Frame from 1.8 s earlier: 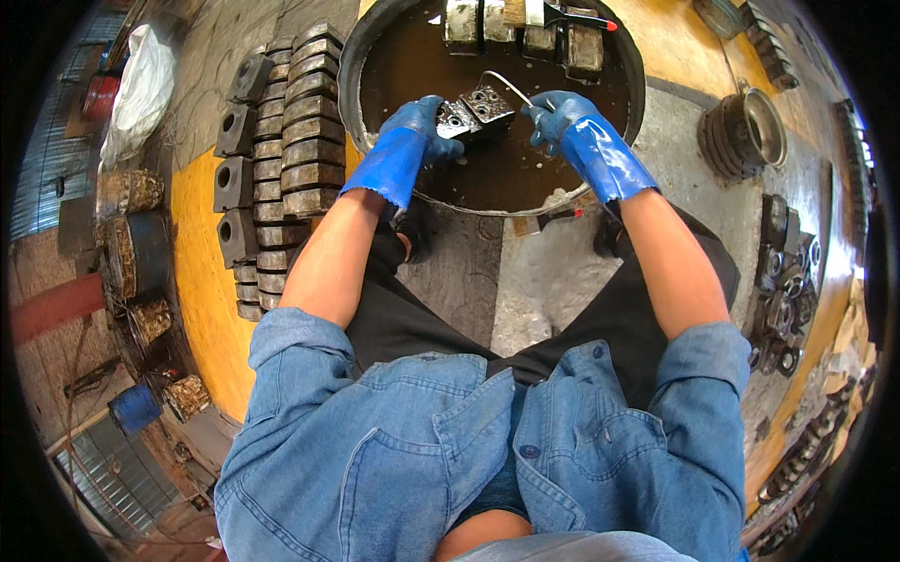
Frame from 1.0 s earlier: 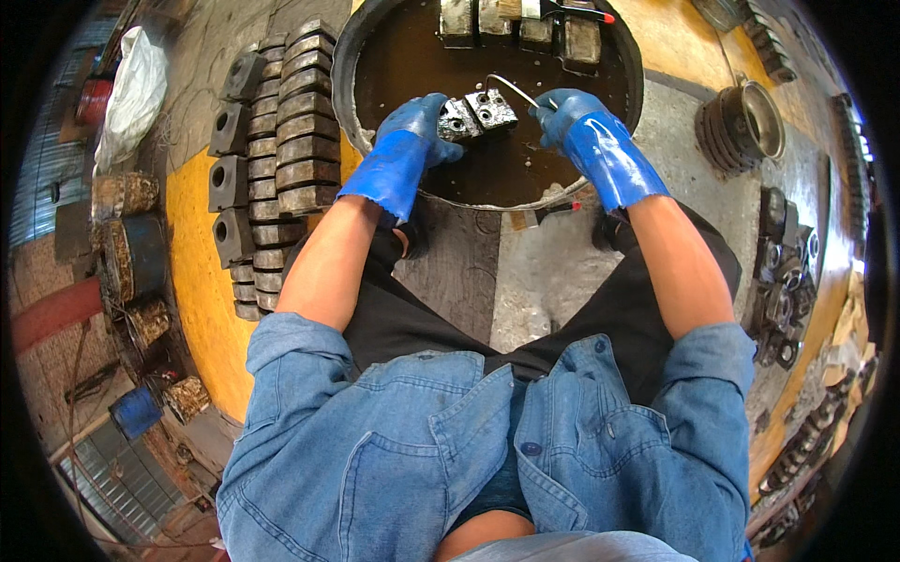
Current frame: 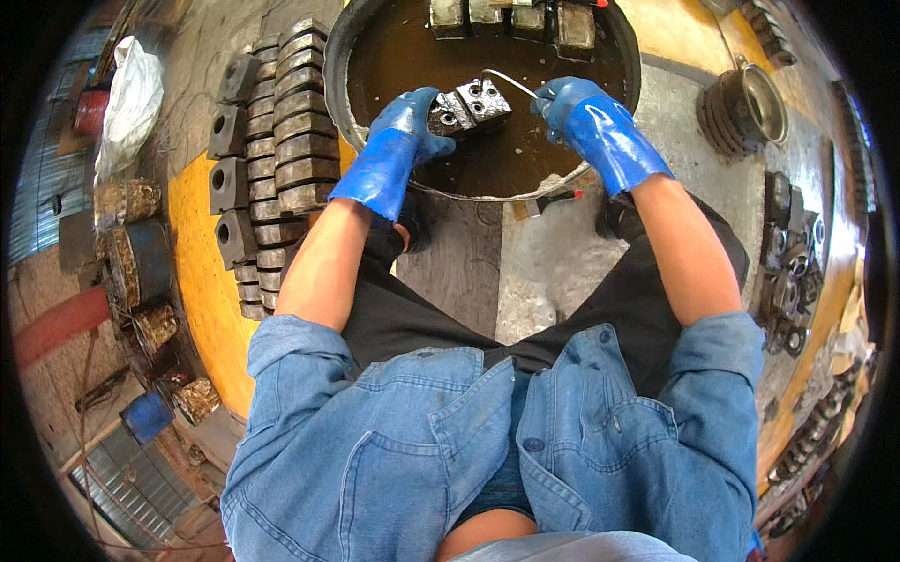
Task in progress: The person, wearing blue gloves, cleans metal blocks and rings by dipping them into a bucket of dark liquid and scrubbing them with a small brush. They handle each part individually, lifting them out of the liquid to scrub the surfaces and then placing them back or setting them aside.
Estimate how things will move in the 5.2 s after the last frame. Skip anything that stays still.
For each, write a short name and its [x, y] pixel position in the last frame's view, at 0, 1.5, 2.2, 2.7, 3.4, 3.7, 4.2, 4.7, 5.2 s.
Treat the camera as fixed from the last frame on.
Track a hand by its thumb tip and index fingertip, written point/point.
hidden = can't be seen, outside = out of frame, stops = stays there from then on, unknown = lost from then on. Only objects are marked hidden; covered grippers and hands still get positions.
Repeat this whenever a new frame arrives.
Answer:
bent metal hook tool: [512, 81] [475, 91] [468, 95] [483, 82] [482, 129] [487, 126] [516, 96] stops
left hand: [448, 145]/[437, 99] [448, 141]/[420, 86] stops
right hand: [538, 108]/[539, 109] [501, 114]/[500, 118] [493, 117]/[490, 124] [505, 112]/[503, 116] [509, 150]/[510, 150] [507, 152]/[506, 156] [535, 122]/[535, 132] stops

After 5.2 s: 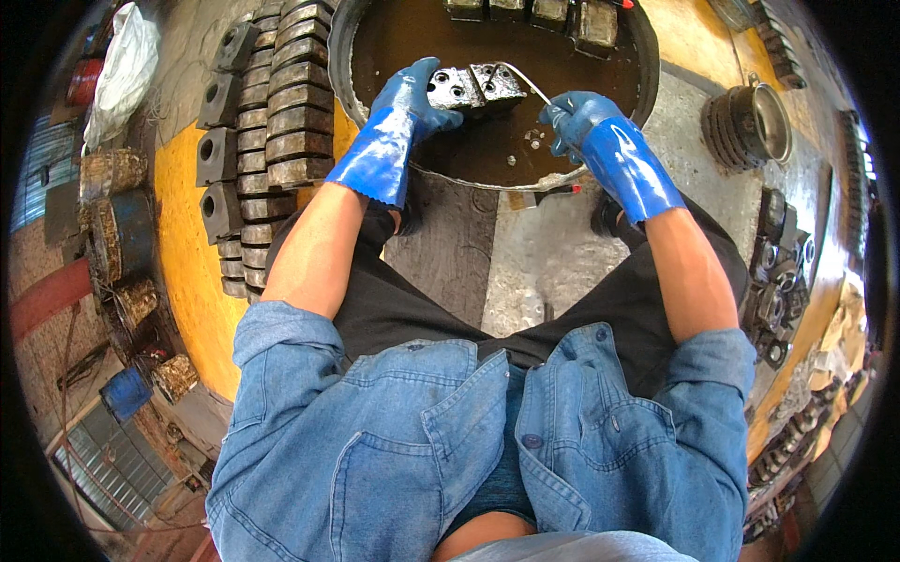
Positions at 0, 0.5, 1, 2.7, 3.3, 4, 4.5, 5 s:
bent metal hook tool: [527, 81] [528, 87] [535, 86] [505, 88] [507, 94] [507, 99] [499, 67] [477, 69]
right hand: [549, 113]/[547, 117] [548, 115]/[545, 122] [554, 114]/[550, 124] [523, 114]/[521, 119] [526, 115]/[525, 125] [516, 117]/[514, 129] [528, 97]/[520, 104] [504, 101]/[499, 108]

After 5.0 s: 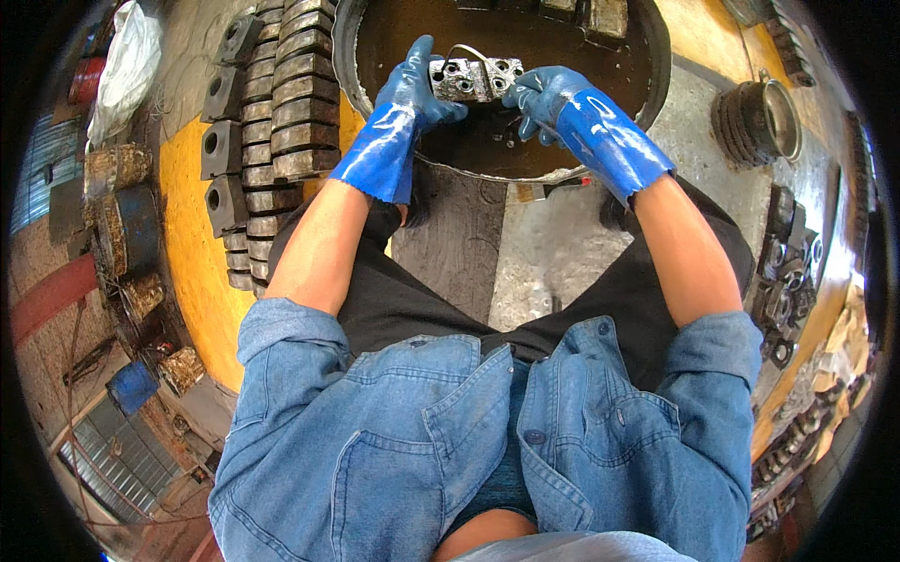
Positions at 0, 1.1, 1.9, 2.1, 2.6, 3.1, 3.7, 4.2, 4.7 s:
bent metal hook tool: [482, 59] [489, 58] [522, 51] [545, 49] [542, 69] [547, 61] [546, 68] [536, 61] [524, 64]
right hand: [510, 92]/[506, 99] [519, 86]/[521, 89] [544, 92]/[544, 98] [566, 90]/[562, 95] [565, 101]/[565, 106] [563, 92]/[559, 102] [562, 104]/[558, 111] [559, 96]/[559, 103] [546, 98]/[548, 103]

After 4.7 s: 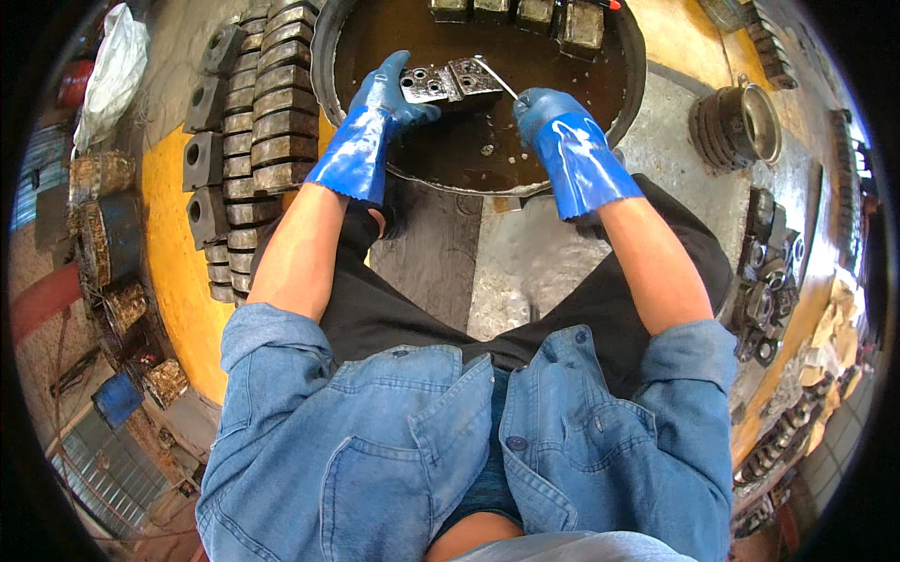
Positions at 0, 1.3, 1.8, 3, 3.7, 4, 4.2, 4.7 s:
metal block with drilled holes: [450, 83] [455, 92] [451, 94] [437, 80] [434, 73] [432, 75] [441, 71] [412, 58]
bent metal hook tool: [496, 77] [506, 77] [505, 101] [468, 89] [458, 86] [457, 86] [464, 68] [527, 39]
left hand: [430, 112]/[402, 58] [436, 115]/[425, 66] [433, 119]/[428, 71] [425, 104]/[402, 67] [427, 98]/[394, 65] [425, 99]/[396, 68] [426, 91]/[399, 60] [387, 54]/[391, 62]
right hand: [518, 111]/[521, 115] [529, 134]/[531, 130] [526, 143]/[525, 141] [483, 121]/[481, 130] [481, 121]/[481, 126] [482, 115]/[485, 120] [480, 103]/[479, 109] [548, 89]/[535, 97]

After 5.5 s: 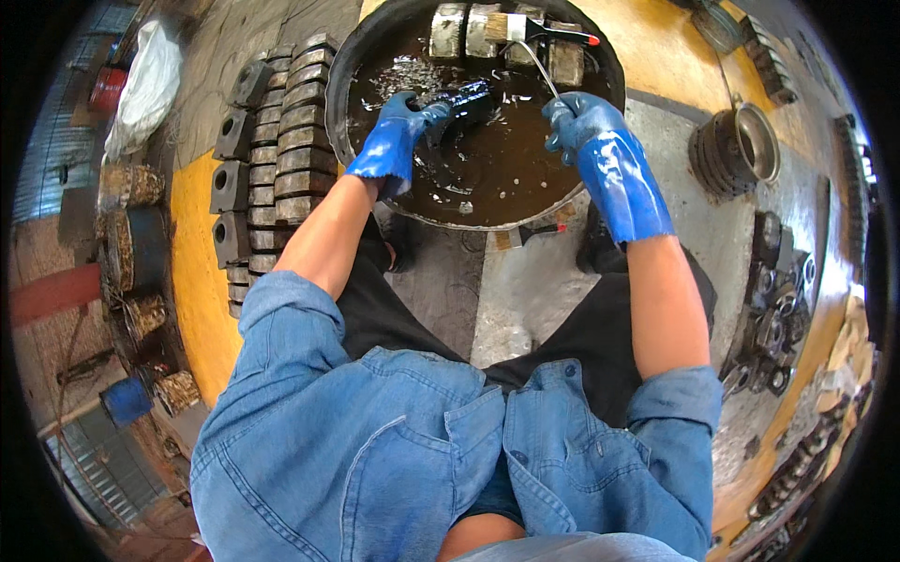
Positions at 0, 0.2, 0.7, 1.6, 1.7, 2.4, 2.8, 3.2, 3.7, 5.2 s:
metal block with drilled holes: [457, 104] [462, 117] [475, 135] [464, 144] [467, 143] [467, 143] [477, 136] [472, 138] [478, 131] [462, 122]
bent metal hook tool: [539, 65] [543, 66] [661, 63] hidden hidden hidden hidden hidden hidden hidden
paintbrush with red-tipped black handle: [537, 30] [537, 30] [537, 30] [537, 30] [537, 30] [541, 62] [551, 154] [533, 135] [548, 103] [548, 101]
left hand: [447, 110]/[426, 98] [454, 134]/[426, 95] [462, 162]/[446, 109] [440, 178]/[422, 128] [442, 177]/[425, 127] [445, 174]/[429, 122] [442, 163]/[433, 126] [446, 175]/[428, 128] [441, 168]/[427, 117] [440, 153]/[418, 108]
right hand: [550, 104]/[549, 111] [555, 101]/[555, 102] [671, 92]/[677, 97] [640, 67]/[637, 61] [621, 45]/[617, 34] [597, 76]/[584, 56] [563, 153]/[564, 148] [519, 146]/[524, 143] [534, 78]/[543, 93] [529, 80]/[546, 98]

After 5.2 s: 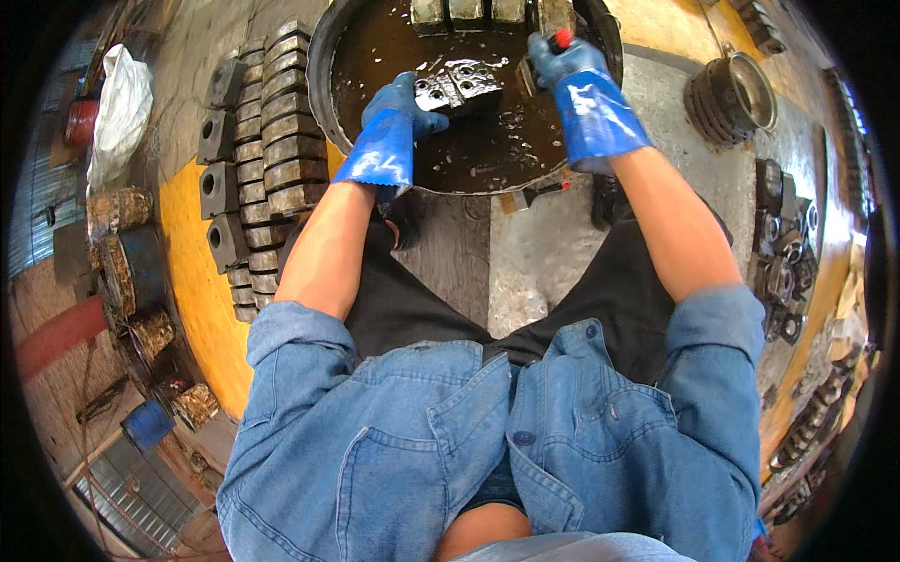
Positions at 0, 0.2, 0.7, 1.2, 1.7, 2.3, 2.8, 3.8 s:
paintbrush with red-tipped black handle: [541, 60] [533, 85] [482, 50] [467, 94] [457, 113] [454, 106] [526, 80] [495, 43]
right hand: [521, 42]/[539, 59] [515, 73]/[530, 80] [468, 44]/[469, 43] [458, 100]/[453, 88] [460, 126]/[450, 117] [457, 113]/[450, 102] [512, 85]/[511, 77] [492, 40]/[486, 30]

